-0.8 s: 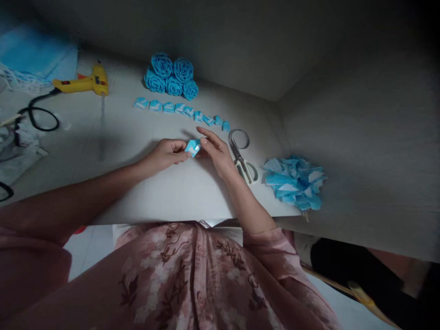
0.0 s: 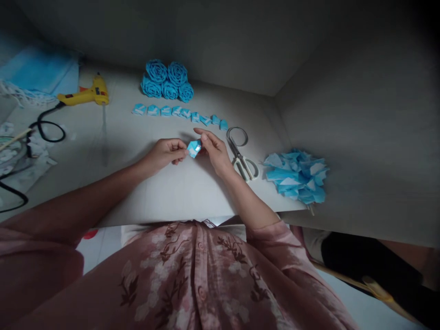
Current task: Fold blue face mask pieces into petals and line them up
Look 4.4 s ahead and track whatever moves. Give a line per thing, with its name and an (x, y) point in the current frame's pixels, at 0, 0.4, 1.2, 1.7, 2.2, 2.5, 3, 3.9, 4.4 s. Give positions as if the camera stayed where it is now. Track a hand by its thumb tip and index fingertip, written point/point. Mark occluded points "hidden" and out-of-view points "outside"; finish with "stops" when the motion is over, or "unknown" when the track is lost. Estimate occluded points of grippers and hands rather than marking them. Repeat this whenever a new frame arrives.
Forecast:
folded blue and white mask petal: (195, 148) (193, 144) (187, 142) (188, 143) (171, 115) (127, 96) (121, 108) stops
left hand: (191, 155)/(185, 155) (190, 152)/(184, 152) (188, 147)/(179, 148) (188, 146)/(182, 146) (172, 118)/(167, 122) (120, 92)/(121, 100) (113, 102)/(115, 94) (117, 102)/(123, 96) (113, 103)/(118, 105)
right hand: (196, 135)/(191, 131) (203, 130)/(195, 128) (189, 149)/(187, 132) (187, 151)/(185, 134) (200, 133)/(194, 133) (195, 139)/(189, 139) (193, 143)/(187, 143) (190, 148)/(184, 146) (189, 148)/(183, 147)

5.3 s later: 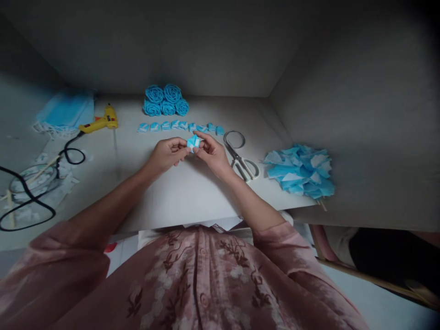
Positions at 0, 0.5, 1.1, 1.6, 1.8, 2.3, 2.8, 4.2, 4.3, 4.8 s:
folded blue and white mask petal: (193, 143) (195, 154) (134, 115) (134, 121) (134, 123) (133, 128) stops
white-handled scissors: (238, 160) (238, 160) (238, 160) (238, 160) (238, 160) (240, 162) (278, 164) (263, 183) (263, 182) (267, 182)
thin white tape roll: (234, 139) (234, 139) (234, 139) (234, 139) (234, 139) (234, 139) (234, 139) (244, 136) (250, 136) (232, 152)
left hand: (191, 150)/(188, 150) (192, 159)/(189, 158) (129, 123)/(132, 122) (123, 129)/(123, 136) (122, 128)/(116, 130) (168, 134)/(173, 128) (207, 136)/(211, 138) (239, 141)/(239, 144) (242, 144)/(243, 146) (224, 155)/(219, 156)
right hand: (191, 146)/(190, 132) (194, 144)/(193, 135) (203, 136)/(199, 132) (270, 108)/(261, 96) (240, 134)/(236, 131) (240, 166)/(243, 158) (269, 168)/(265, 155) (262, 185)/(246, 173) (262, 186)/(248, 174) (265, 188)/(251, 173)

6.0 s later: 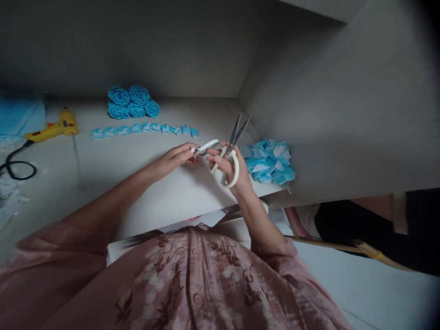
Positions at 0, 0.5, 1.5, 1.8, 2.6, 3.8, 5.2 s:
white-handled scissors: (230, 150) (229, 144) (210, 169) (217, 166) (204, 181) (216, 174) (221, 175)
thin white tape roll: (207, 148) (205, 149) (207, 147) (209, 147) (197, 143) (208, 147) (198, 143)
left hand: (196, 150)/(201, 153) (196, 155)/(199, 155) (197, 163)/(196, 159) (196, 160)/(199, 159) (190, 142)/(187, 154) (195, 158)/(195, 166) (190, 146)/(191, 155)
right hand: (214, 155)/(221, 146) (215, 146)/(216, 140) (209, 167)/(195, 175) (219, 162)/(199, 172) (198, 197)/(187, 184) (216, 170)/(198, 180) (224, 178)/(205, 178)

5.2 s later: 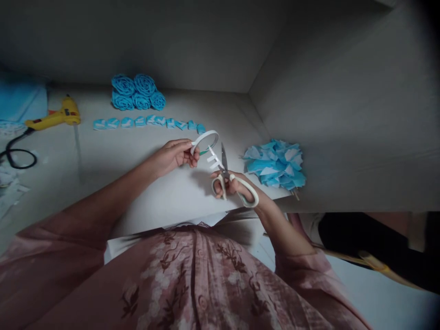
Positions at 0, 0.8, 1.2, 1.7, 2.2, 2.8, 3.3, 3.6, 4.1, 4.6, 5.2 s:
white-handled scissors: (227, 177) (217, 180) (216, 179) (217, 178) (221, 177) (218, 179) (219, 182) (218, 180) (217, 182) (217, 180) (221, 182)
thin white tape roll: (205, 142) (216, 153) (217, 153) (216, 152) (220, 150) (215, 153) (202, 143) (204, 149) (208, 154) stops
left hand: (197, 144)/(197, 154) (206, 161)/(205, 169) (204, 162)/(205, 166) (204, 162)/(207, 166) (201, 161)/(208, 165) (206, 160)/(198, 166) (195, 141)/(192, 160) (196, 143)/(198, 162) (198, 152)/(197, 167) (198, 156)/(201, 171) (191, 141)/(204, 169)
right hand: (231, 182)/(210, 179) (219, 185)/(199, 184) (220, 181)/(200, 183) (221, 179)/(199, 184) (230, 175)/(207, 185) (217, 183)/(199, 188) (223, 189)/(202, 184) (222, 184)/(201, 188) (222, 183)/(201, 189) (221, 178)/(200, 188) (227, 179)/(205, 191)

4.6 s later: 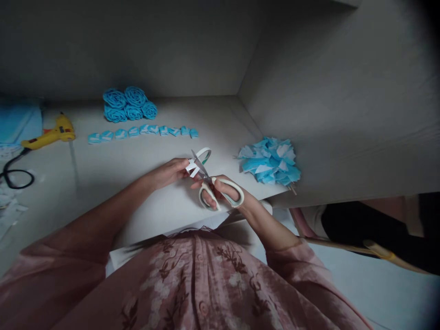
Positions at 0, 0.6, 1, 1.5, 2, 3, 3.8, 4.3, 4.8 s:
white-handled scissors: (210, 182) (215, 184) (206, 194) (201, 199) (224, 186) (196, 193) (164, 175) (183, 167) (193, 157)
thin white tape roll: (201, 159) (201, 158) (190, 171) (190, 169) (207, 139) (220, 137) stops
left hand: (191, 161)/(195, 175) (182, 146)/(199, 173) (189, 155)/(192, 174) (193, 171)/(192, 179) (208, 146)/(207, 153) (192, 220)/(192, 217) (161, 189)/(162, 189) (175, 182)/(183, 179) (182, 171)/(188, 163)
right hand: (214, 180)/(195, 192) (219, 181)/(201, 195) (203, 202)/(194, 202) (190, 213)/(197, 206) (219, 209)/(210, 182) (192, 220)/(178, 193) (178, 190)/(179, 170) (208, 174)/(200, 161) (217, 165)/(211, 154)

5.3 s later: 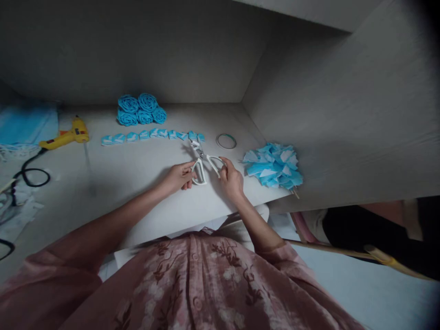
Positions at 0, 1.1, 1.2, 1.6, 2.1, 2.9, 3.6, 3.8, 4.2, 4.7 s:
white mask fabric piece: hidden hidden hidden hidden (308, 115) (158, 160) (163, 161) (159, 165) (152, 160) (161, 164)
flat blue mask fabric piece: hidden hidden hidden hidden (294, 131) (158, 197) stops
right hand: (222, 169)/(219, 159) (225, 168)/(220, 161) (230, 167)/(225, 159) (280, 160)/(294, 147) (318, 115)/(325, 99) (159, 150)/(157, 145) (170, 146)/(164, 146) (159, 165)/(157, 155) (167, 154)/(165, 158) (161, 162)/(161, 147)

